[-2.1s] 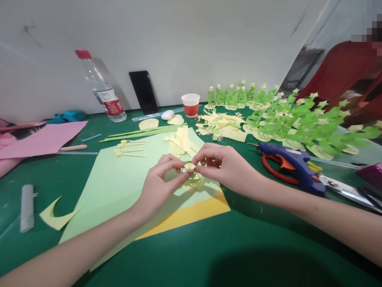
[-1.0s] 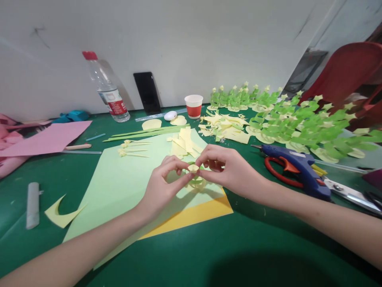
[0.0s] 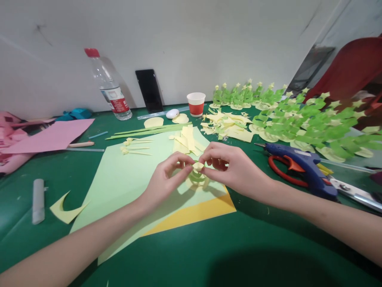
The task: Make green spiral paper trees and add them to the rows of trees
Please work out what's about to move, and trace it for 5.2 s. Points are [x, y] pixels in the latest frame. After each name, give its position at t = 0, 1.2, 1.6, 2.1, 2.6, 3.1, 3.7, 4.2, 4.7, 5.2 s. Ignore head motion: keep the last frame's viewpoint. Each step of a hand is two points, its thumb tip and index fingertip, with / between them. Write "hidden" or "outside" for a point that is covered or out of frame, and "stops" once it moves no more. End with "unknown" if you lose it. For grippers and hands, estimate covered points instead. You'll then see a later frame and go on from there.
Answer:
left hand: [192, 165]/[194, 168] [169, 219]/[179, 206] [171, 218]/[182, 196] [148, 224]/[150, 203] [162, 228]/[165, 203] [173, 225]/[171, 196] [169, 230]/[160, 184] [182, 254]/[182, 200] [173, 228]/[168, 190] [158, 166]/[146, 180]

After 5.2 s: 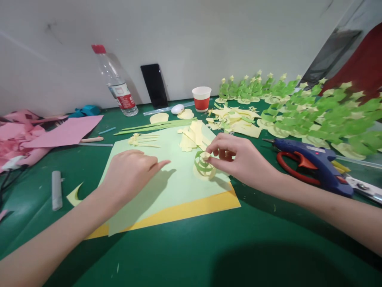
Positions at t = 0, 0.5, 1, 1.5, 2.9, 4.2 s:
left hand: [163, 161]/[152, 173] [154, 187]/[160, 186] [147, 181]/[157, 175] [148, 176]/[160, 171] [158, 183]/[162, 190] [206, 121]/[194, 129]

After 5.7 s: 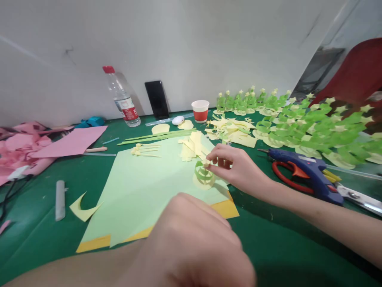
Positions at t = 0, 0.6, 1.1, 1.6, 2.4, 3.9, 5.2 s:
left hand: [246, 263]/[207, 285] [262, 275]/outside [185, 224]/[181, 243] [189, 198]/[200, 191] [203, 217]/[209, 193] [202, 213]/[209, 194] [201, 209]/[209, 188]

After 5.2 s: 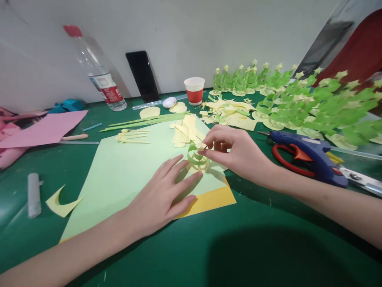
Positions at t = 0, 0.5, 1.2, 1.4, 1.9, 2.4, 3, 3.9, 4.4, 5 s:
left hand: [195, 198]/[203, 176] [198, 203]/[203, 178] [197, 201]/[202, 178] [196, 200]/[202, 178] [197, 200]/[203, 178] [197, 198]/[203, 178] [195, 198]/[202, 177] [197, 198]/[202, 178] [197, 200]/[203, 178] [168, 137]/[179, 142]
right hand: [198, 151]/[203, 155] [200, 152]/[204, 155] [199, 151]/[199, 153] [198, 152]/[197, 152] stops

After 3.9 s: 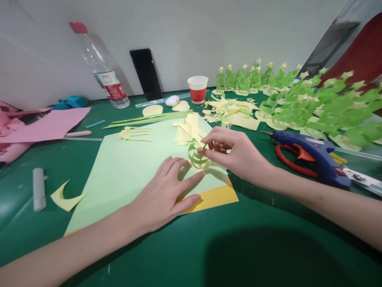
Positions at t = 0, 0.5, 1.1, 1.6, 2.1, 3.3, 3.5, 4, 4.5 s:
left hand: [200, 195]/[205, 176] [200, 197]/[205, 176] [172, 134]/[183, 140] [201, 128]/[209, 131] [204, 131]/[214, 133] [203, 152]/[198, 147] [203, 151]/[200, 149] [201, 149]/[200, 149] [201, 147]/[200, 149]
right hand: [199, 153]/[199, 153] [199, 153]/[199, 152] [202, 152]/[198, 151] [202, 150]/[197, 146] [201, 150]/[200, 152] [205, 150]/[200, 153] [205, 150]/[201, 154] [222, 145]/[215, 149] [223, 166]/[207, 166]

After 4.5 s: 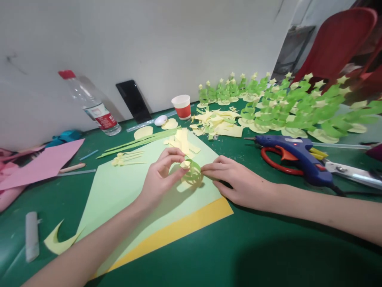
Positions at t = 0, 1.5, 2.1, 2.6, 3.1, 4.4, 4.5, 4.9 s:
left hand: [188, 166]/[188, 168] [188, 168]/[188, 168] [188, 168]/[188, 168] [189, 167]/[189, 168] [190, 167]/[189, 170] [190, 169]/[188, 170] [189, 170]/[187, 169] [177, 175]/[183, 157]
right hand: [214, 179]/[200, 182] [217, 182]/[199, 182] [216, 175]/[206, 174] [215, 167]/[208, 168] [215, 177]/[206, 177] [212, 191]/[202, 186] stops

